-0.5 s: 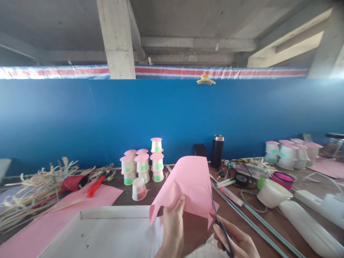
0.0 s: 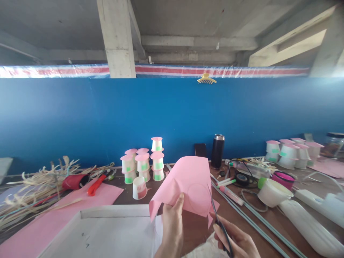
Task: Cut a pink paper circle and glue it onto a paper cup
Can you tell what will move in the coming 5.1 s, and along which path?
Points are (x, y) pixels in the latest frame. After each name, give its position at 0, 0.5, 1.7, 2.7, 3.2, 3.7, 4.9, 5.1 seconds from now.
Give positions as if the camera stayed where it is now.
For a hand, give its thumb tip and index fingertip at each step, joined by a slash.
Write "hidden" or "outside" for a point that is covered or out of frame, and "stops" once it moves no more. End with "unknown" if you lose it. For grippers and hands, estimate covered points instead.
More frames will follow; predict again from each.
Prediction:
black-handled scissors: (218, 221) (216, 222) (214, 224) (214, 224) (214, 224) (213, 224) (211, 226) (211, 227)
right hand: (216, 225)/(209, 215) (214, 227)/(207, 220) (213, 229)/(206, 219) (213, 230)/(206, 221) (213, 231)/(206, 221) (213, 232)/(206, 221) (209, 231)/(202, 223) (210, 233)/(202, 223)

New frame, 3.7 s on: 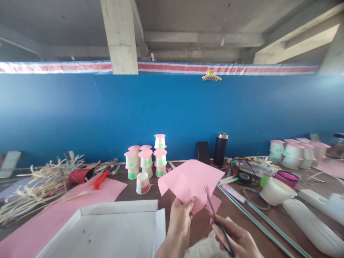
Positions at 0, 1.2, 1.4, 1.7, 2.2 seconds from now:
left hand: (196, 195)/(194, 188) (190, 193)/(187, 194) (192, 193)/(191, 195) (196, 195)/(195, 197) (195, 196)/(193, 198)

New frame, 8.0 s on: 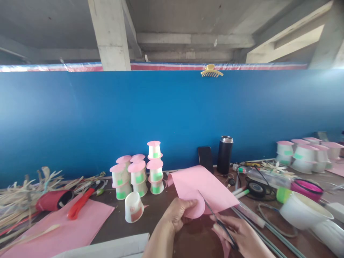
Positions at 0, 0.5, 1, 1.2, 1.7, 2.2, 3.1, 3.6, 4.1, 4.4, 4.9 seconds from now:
pink paper sheet: (202, 188) (202, 189) (202, 189) (201, 189) (201, 190) (205, 193) stops
left hand: (196, 199)/(197, 200) (196, 199)/(197, 199) (195, 195)/(196, 194) (194, 195)/(195, 193) (194, 197)/(195, 196) (197, 197)/(197, 188) (195, 200)/(195, 188) (194, 200)/(195, 188) (194, 201)/(195, 189) (194, 202)/(195, 190) (193, 203)/(196, 192)
right hand: (213, 224)/(208, 220) (213, 224)/(209, 223) (213, 223)/(208, 222) (213, 224)/(211, 227) (214, 225)/(207, 216) (217, 225)/(215, 233) (215, 227)/(216, 237) (214, 226)/(208, 224) (213, 227)/(214, 235) (213, 229)/(214, 237) (213, 228)/(208, 227)

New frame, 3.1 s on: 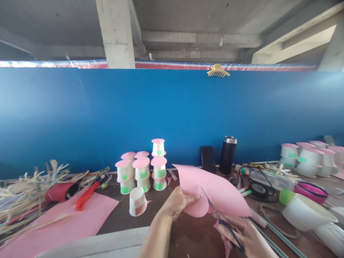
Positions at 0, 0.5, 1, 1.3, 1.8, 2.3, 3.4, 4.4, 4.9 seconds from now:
pink paper sheet: (210, 190) (210, 190) (210, 190) (210, 192) (210, 192) (210, 197) (209, 198) (208, 201) (208, 202)
black-handled scissors: (219, 218) (219, 218) (219, 219) (219, 220) (219, 220) (218, 221) (217, 223) (217, 225) (217, 226)
left hand: (199, 197)/(199, 186) (198, 197)/(198, 186) (198, 198)/(198, 187) (197, 198)/(199, 188) (197, 200)/(199, 190) (196, 200)/(198, 190) (196, 203)/(197, 192) (200, 209)/(201, 200) (198, 209)/(200, 200)
right hand: (218, 224)/(218, 233) (217, 223)/(210, 221) (216, 223)/(216, 231) (216, 225)/(217, 233) (216, 225)/(210, 224) (216, 226)/(212, 228) (214, 227)/(209, 226) (215, 230)/(222, 242) (215, 231)/(221, 242)

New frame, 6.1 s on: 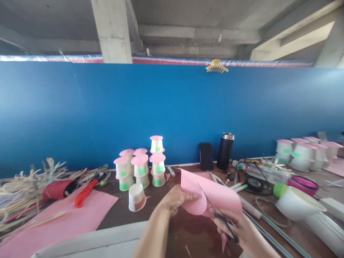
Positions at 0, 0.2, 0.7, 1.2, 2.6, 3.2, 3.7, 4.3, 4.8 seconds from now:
pink paper sheet: (208, 194) (212, 188) (213, 183) (210, 183) (208, 182) (208, 181) (209, 181) (213, 185) (213, 185)
black-handled scissors: (214, 212) (217, 206) (220, 202) (220, 202) stops
left hand: (199, 197)/(200, 189) (203, 189)/(204, 186) (206, 186)/(205, 187) (205, 187)/(203, 188) (205, 185)/(204, 184) (203, 185)/(201, 183) (204, 184)/(202, 183) (208, 189)/(206, 188) (206, 190)/(204, 185)
right hand: (213, 218)/(214, 224) (214, 212)/(215, 218) (217, 206)/(211, 202) (218, 207)/(211, 204) (219, 207)/(213, 209) (218, 209)/(212, 204) stops

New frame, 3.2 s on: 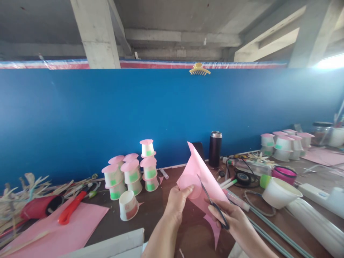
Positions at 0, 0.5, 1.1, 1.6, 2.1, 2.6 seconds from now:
pink paper sheet: (199, 180) (199, 180) (203, 183) (202, 184) stops

